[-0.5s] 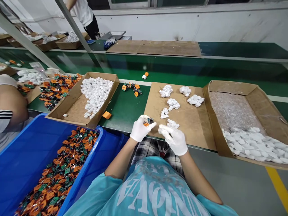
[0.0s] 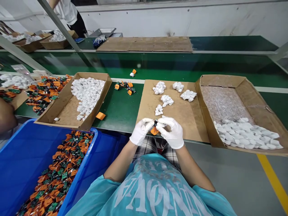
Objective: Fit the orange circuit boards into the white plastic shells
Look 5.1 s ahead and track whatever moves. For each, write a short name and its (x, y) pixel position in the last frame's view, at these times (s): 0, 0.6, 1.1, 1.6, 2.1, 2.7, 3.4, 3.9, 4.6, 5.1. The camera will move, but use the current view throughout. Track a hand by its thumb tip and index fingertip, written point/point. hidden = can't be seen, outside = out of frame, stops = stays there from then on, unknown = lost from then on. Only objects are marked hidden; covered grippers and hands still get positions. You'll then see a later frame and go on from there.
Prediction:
orange circuit board plug: (154, 129) (158, 129) (153, 131) (149, 124) (147, 121) (151, 122) (148, 122) (145, 127) (148, 121) (146, 122)
white plastic shell: (160, 125) (160, 125) (156, 126) (157, 123) (155, 125) (154, 128) (154, 127) (154, 122) (155, 128) (155, 130)
left hand: (154, 122)/(151, 122) (157, 129)/(154, 121) (154, 121)/(152, 128) (156, 124)/(158, 127) (151, 121)/(154, 131) (149, 119)/(153, 137) (159, 124)/(157, 132) (155, 121)/(157, 115) (151, 119)/(157, 135) (150, 121)/(156, 137)
right hand: (158, 126)/(158, 121) (157, 126)/(156, 124) (157, 127)/(152, 120) (157, 125)/(157, 119) (155, 125)/(155, 123) (151, 131)/(151, 122) (152, 129)/(149, 122) (156, 128)/(156, 121) (153, 131)/(151, 122) (150, 132)/(151, 125)

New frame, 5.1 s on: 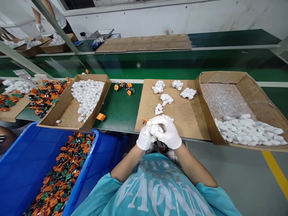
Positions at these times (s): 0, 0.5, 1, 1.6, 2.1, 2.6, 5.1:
orange circuit board plug: (145, 121) (146, 122) (141, 129) (144, 121) (144, 125) (138, 127) (137, 117)
white plastic shell: (155, 129) (152, 129) (151, 126) (152, 127) (153, 128) (148, 124) (142, 126)
left hand: (149, 121)/(156, 136) (144, 120)/(151, 137) (155, 126)/(157, 121) (155, 123)/(158, 134) (152, 125)/(155, 137) unknown
right hand: (150, 131)/(151, 124) (150, 133)/(148, 124) (155, 129)/(155, 123) (150, 131)/(148, 122) (158, 126)/(151, 126) (156, 128)/(152, 122) (145, 130)/(144, 124)

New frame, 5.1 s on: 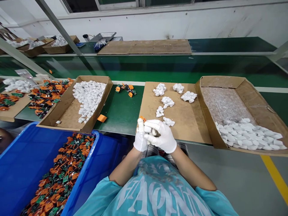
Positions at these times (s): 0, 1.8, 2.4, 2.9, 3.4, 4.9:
orange circuit board plug: (143, 119) (162, 66) (162, 71) stops
white plastic shell: (148, 128) (164, 70) (162, 75) stops
left hand: (140, 118)/(150, 136) (145, 109)/(151, 116) (148, 109)/(152, 114) (158, 116)/(157, 114) (160, 116)/(159, 112) (160, 119)/(161, 116)
right hand: (147, 133)/(146, 126) (159, 77)/(161, 73) (167, 90)/(166, 90) (164, 116)/(163, 115) (171, 111)/(168, 111) (191, 115)/(187, 110)

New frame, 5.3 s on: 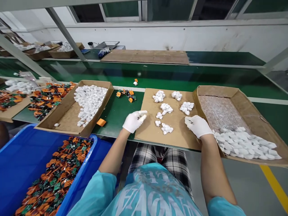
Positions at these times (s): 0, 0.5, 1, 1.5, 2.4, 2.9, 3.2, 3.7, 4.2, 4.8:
orange circuit board plug: (131, 99) (134, 99) (150, 126) (159, 132) (159, 135) (156, 128) (155, 125) (158, 126) (157, 124) (148, 131)
white plastic shell: (188, 122) (189, 122) (166, 127) (162, 128) (161, 129) (161, 132) (159, 131) (158, 134) (157, 133) (156, 131)
left hand: (144, 115)/(145, 111) (138, 100)/(138, 97) (152, 119)/(153, 117) (158, 126)/(158, 123) (158, 130)/(156, 122) (156, 127)/(161, 132) (158, 127)/(161, 132) (154, 129)/(158, 138) (152, 125)/(155, 144) (153, 126)/(157, 141)
right hand: (186, 121)/(185, 123) (186, 121)/(184, 119) (167, 127)/(165, 123) (160, 127)/(159, 125) (160, 131)/(158, 125) (160, 132)/(158, 123) (158, 132)/(157, 126) (157, 133)/(157, 130) (156, 136)/(155, 130) (157, 135)/(158, 128)

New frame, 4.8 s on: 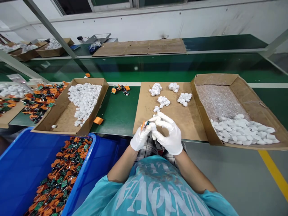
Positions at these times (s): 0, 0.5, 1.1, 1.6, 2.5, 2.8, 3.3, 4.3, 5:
orange circuit board plug: (144, 125) (150, 130) (152, 127) (152, 126) (148, 127) (149, 131) (148, 130) (146, 123) (146, 121)
white plastic shell: (153, 125) (154, 129) (155, 133) (155, 131) stops
left hand: (149, 120)/(155, 135) (154, 125)/(155, 124) (156, 128)/(153, 138) (153, 127)/(156, 138) (149, 127)/(153, 135) (155, 129)/(159, 123) (158, 133)/(153, 135) (152, 122)/(156, 135) (149, 120)/(150, 136)
right hand: (154, 129)/(155, 122) (155, 132)/(151, 125) (152, 134)/(149, 128) (151, 133)/(150, 128) (149, 135)/(148, 124) (153, 131)/(151, 124) (151, 133)/(150, 124) (156, 128)/(155, 128) (151, 134)/(150, 125)

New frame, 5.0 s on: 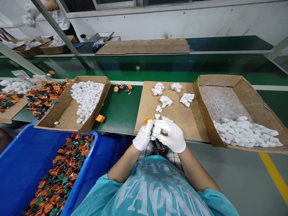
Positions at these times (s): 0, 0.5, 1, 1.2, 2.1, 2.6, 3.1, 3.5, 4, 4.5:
orange circuit board plug: (148, 120) (152, 124) (145, 122) (141, 129) (150, 142) (149, 138) (148, 137) (147, 121) (149, 123) (144, 122)
left hand: (152, 119)/(153, 135) (158, 126)/(158, 136) (150, 120)/(156, 135) (149, 124)/(155, 131) (160, 135)/(164, 120) (159, 130)/(163, 116) (159, 129)/(163, 130) (150, 122)/(160, 138) (154, 128)/(157, 139) (148, 120)/(151, 134)
right hand: (153, 133)/(153, 124) (155, 131)/(157, 129) (151, 134)/(148, 128) (154, 131)/(155, 121) (162, 128)/(159, 129) (163, 131)/(157, 125) (162, 132)/(159, 123) (152, 133)/(152, 125) (155, 128)/(159, 130) (149, 132)/(147, 123)

